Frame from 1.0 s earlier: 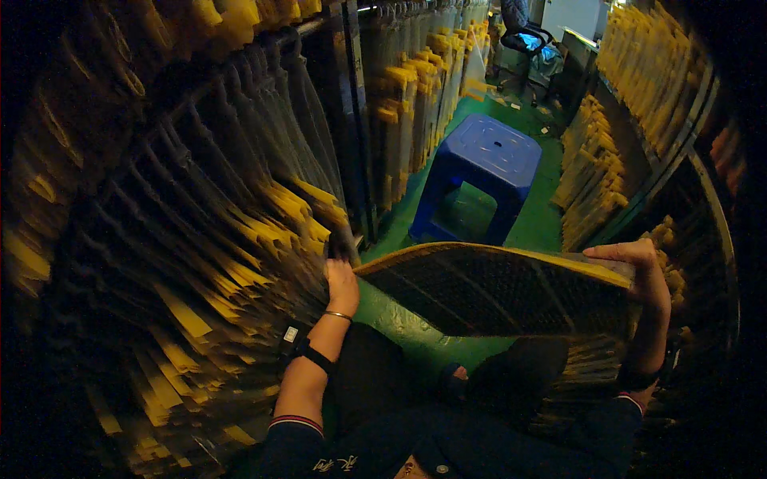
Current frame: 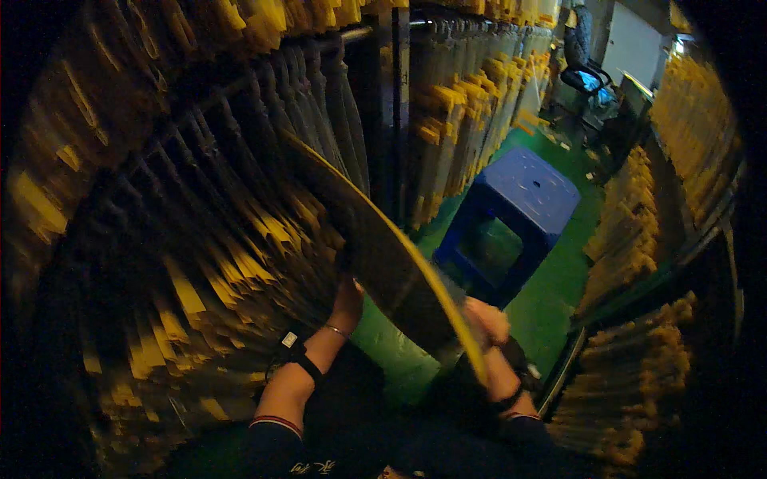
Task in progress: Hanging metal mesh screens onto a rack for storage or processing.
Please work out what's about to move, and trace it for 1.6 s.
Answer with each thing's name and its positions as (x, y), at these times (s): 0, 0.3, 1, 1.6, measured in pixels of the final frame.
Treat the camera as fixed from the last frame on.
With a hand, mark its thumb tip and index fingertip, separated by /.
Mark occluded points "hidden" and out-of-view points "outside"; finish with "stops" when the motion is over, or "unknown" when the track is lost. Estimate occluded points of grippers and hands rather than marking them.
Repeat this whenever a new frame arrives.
yellow-edged mesh screen in a plastic sleeve: (386, 257) (328, 226) (340, 213) (338, 222)
left hand: (358, 287)/(356, 276) (353, 301)/(352, 289) (357, 299)/(355, 280) (364, 305)/(371, 289)
right hand: (449, 314)/(452, 300) (348, 274)/(345, 256) (371, 264)/(367, 247) (398, 250)/(393, 237)

